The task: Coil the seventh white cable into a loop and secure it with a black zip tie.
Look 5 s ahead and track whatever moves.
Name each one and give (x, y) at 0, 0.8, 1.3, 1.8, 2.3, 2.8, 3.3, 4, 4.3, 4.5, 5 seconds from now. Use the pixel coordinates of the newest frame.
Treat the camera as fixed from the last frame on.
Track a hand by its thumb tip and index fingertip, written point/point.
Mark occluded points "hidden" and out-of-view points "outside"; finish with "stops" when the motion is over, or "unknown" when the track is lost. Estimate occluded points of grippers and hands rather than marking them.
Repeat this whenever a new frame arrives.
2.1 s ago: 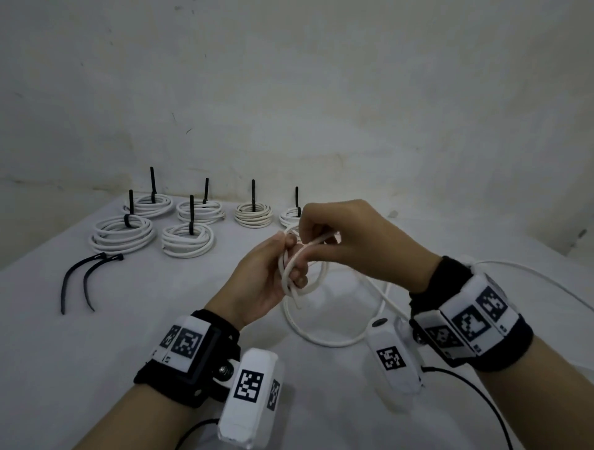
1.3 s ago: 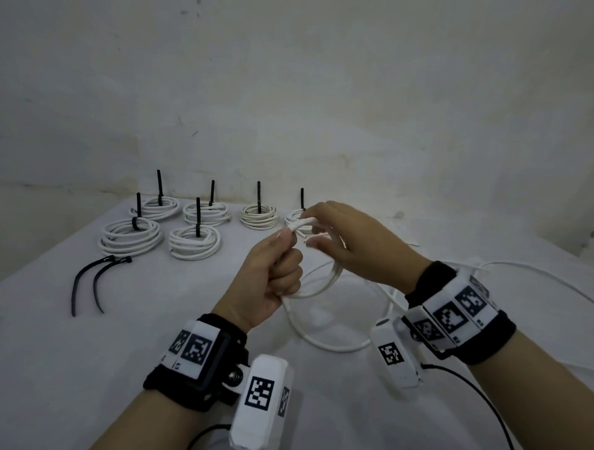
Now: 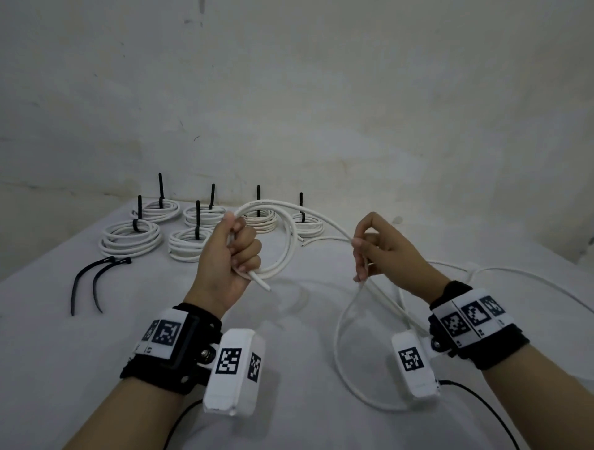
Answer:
white cable (seventh): (267, 238) (246, 229) (276, 248) (332, 289) (331, 284) (312, 271) (317, 283) (292, 268) (301, 265) (287, 258) (255, 240)
left hand: (232, 213)/(235, 232) (206, 206)/(215, 225) (246, 215)/(251, 237) (310, 243)/(318, 275) (304, 241)/(304, 269) (317, 248)/(296, 259) (301, 244)/(303, 256) (275, 232)/(276, 242) (275, 224)/(281, 252) (261, 227)/(256, 249) (221, 213)/(225, 236)
right hand: (352, 239)/(358, 240) (341, 293)/(324, 270) (361, 306)/(314, 314) (314, 260)/(311, 257) (318, 230)/(320, 231) (334, 253)/(306, 226) (327, 253)/(308, 237) (303, 234)/(294, 215) (315, 227)/(301, 217) (322, 237)/(305, 226) (369, 270)/(358, 265)

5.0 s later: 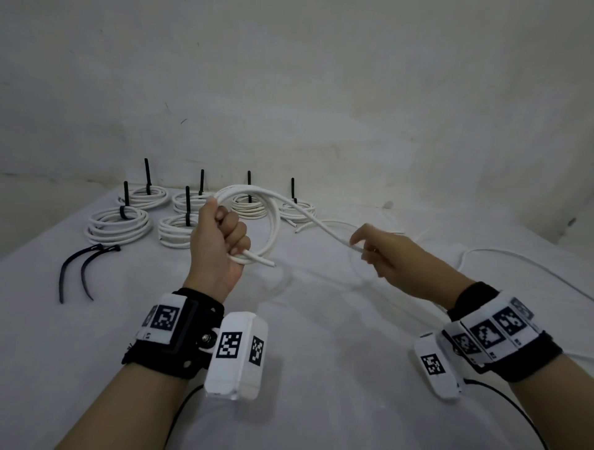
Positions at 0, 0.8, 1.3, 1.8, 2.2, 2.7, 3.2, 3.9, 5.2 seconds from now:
white cable (seventh): (250, 224) (237, 221) (250, 222) (287, 247) (280, 236) (259, 221) (246, 218) (276, 240) (309, 286)
left hand: (213, 196)/(219, 219) (200, 193)/(209, 216) (223, 194)/(234, 219) (262, 204)/(274, 229) (251, 198)/(247, 228) (225, 189)/(221, 221) (199, 190)/(208, 220) (253, 198)/(253, 228) (302, 210)/(314, 267)
right hand: (363, 251)/(352, 247) (347, 251)/(308, 256) (269, 241)/(260, 241) (284, 210)/(292, 209) (301, 191)/(294, 193) (338, 212)/(319, 194) (343, 250)/(314, 225) (315, 296)/(295, 304) (308, 246)/(315, 243)

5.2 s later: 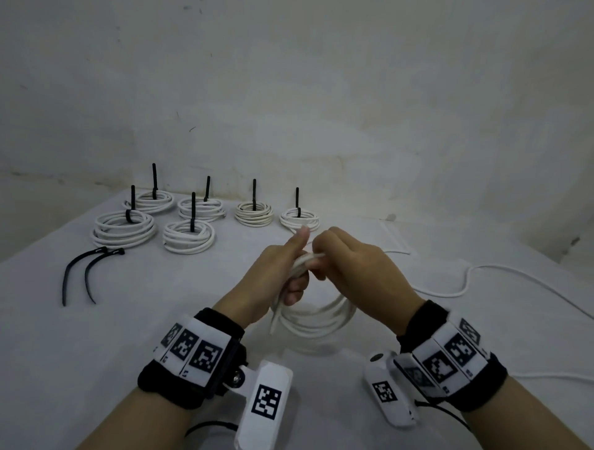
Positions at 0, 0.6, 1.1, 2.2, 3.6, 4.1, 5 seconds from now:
white cable (seventh): (314, 299) (302, 278) (303, 277) (298, 275) (289, 283) (287, 288) (298, 281)
black zip tie: (89, 268) (89, 268) (89, 268) (89, 268) hidden (112, 277) (149, 202)
left hand: (309, 222)/(319, 279) (288, 224)/(286, 258) (293, 222)/(287, 259) (292, 225)/(282, 256) (117, 243)/(106, 249) (102, 258)/(97, 264) (164, 206)/(162, 208)
right hand: (314, 258)/(320, 255) (307, 261)/(318, 259) (314, 262)/(326, 240) (317, 218)/(309, 258) (307, 238)/(311, 271) (304, 243)/(310, 275) (318, 238)/(321, 269)

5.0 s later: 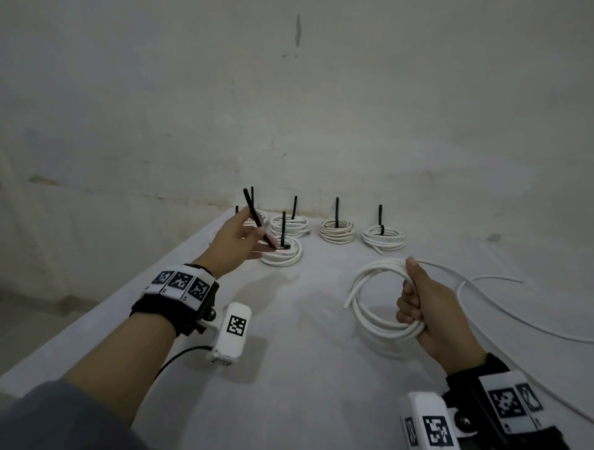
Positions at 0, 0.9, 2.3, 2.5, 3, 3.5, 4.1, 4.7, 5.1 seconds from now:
white cable (seventh): (385, 300) (400, 295) (403, 325) (401, 329) (396, 334) (395, 333) (396, 333) (393, 333) (389, 330)
black zip tie: (258, 222) (437, 258) (429, 275) (433, 276) (425, 279) (424, 279) (421, 281) (420, 292) (419, 297)
left hand: (265, 224)/(264, 226) (402, 270)/(399, 272) (425, 297)/(401, 284) (428, 282)/(407, 284) (409, 287)/(396, 295) (410, 284)/(395, 292) (409, 284)/(396, 292) (423, 293)/(396, 291) (418, 278)/(397, 290)
right hand: (408, 257)/(410, 290) (426, 247)/(430, 277) (420, 267)/(421, 269) (417, 263)/(422, 267) (409, 270)/(415, 263) (409, 270)/(417, 264) (408, 273)/(416, 266) (406, 269)/(410, 277) (408, 270)/(420, 282)

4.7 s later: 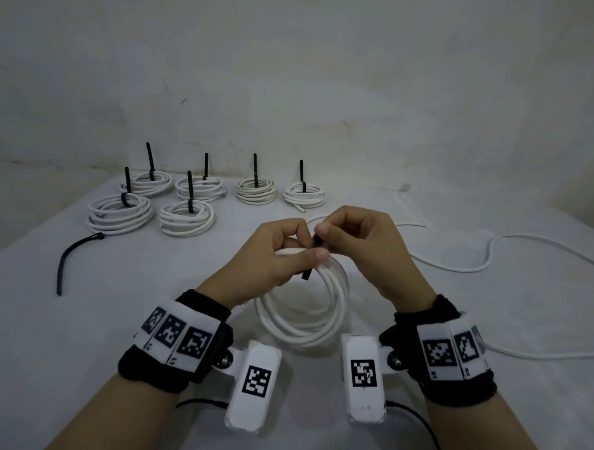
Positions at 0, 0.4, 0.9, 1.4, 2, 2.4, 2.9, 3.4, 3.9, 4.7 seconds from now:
white cable (seventh): (303, 298) (299, 295) (304, 311) (298, 305) (300, 306) (293, 262) (311, 235) (304, 238) (314, 218) (304, 208)
black zip tie: (312, 255) (312, 260) (321, 259) (318, 241) (322, 234) (279, 199) (294, 176) (308, 176) (337, 159) (317, 151)
left hand: (331, 251)/(305, 252) (326, 235)/(307, 250) (327, 238)/(343, 267) (319, 240)/(332, 259) (317, 242)/(332, 264) (279, 202)/(298, 210) (278, 206)/(301, 229) (284, 216)/(293, 204) (291, 221)/(298, 202) (281, 217)/(286, 202)
right hand: (315, 227)/(320, 235) (318, 227)/(330, 239) (324, 214)/(334, 228) (322, 218)/(324, 228) (325, 214)/(331, 229) (298, 237)/(299, 236) (323, 215)/(339, 194) (323, 221)/(315, 214) (345, 206)/(332, 198) (321, 235)/(320, 203)

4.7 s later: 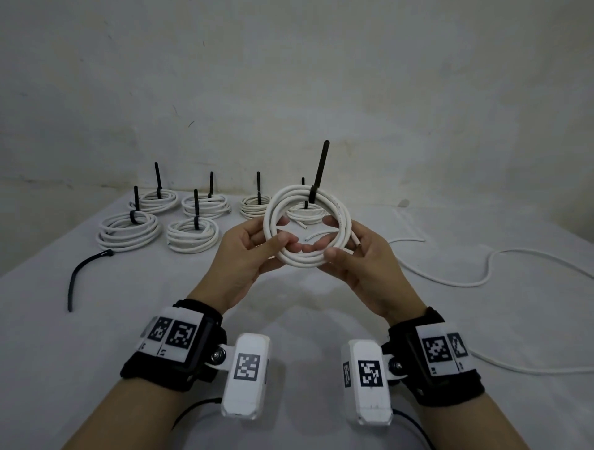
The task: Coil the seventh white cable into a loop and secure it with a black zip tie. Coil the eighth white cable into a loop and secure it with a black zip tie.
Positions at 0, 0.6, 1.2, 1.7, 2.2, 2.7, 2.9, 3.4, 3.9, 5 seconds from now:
white cable (seventh): (307, 225) (306, 233) (304, 238) (307, 237) (312, 243) (310, 241) (307, 237) (292, 238) (255, 237) (261, 238)
black zip tie: (319, 173) (314, 176) (302, 181) (305, 176) (321, 184) (313, 181) (306, 181) (290, 193) (256, 212) (259, 215)
left hand: (285, 234)/(290, 220) (291, 254)/(288, 231) (286, 249)/(287, 221) (289, 248)/(290, 219) (295, 254)/(297, 224) (291, 252)/(294, 228) (288, 248)/(291, 226) (269, 236)/(274, 220) (239, 229)/(245, 217) (273, 232)/(262, 218)
right hand: (323, 252)/(322, 221) (318, 255)/(324, 227) (327, 239)/(331, 218) (333, 243)/(326, 229) (327, 253)/(328, 243) (330, 243)/(327, 243) (331, 244)/(325, 233) (322, 235)/(312, 231) (309, 281)/(302, 273) (344, 235)/(344, 232)

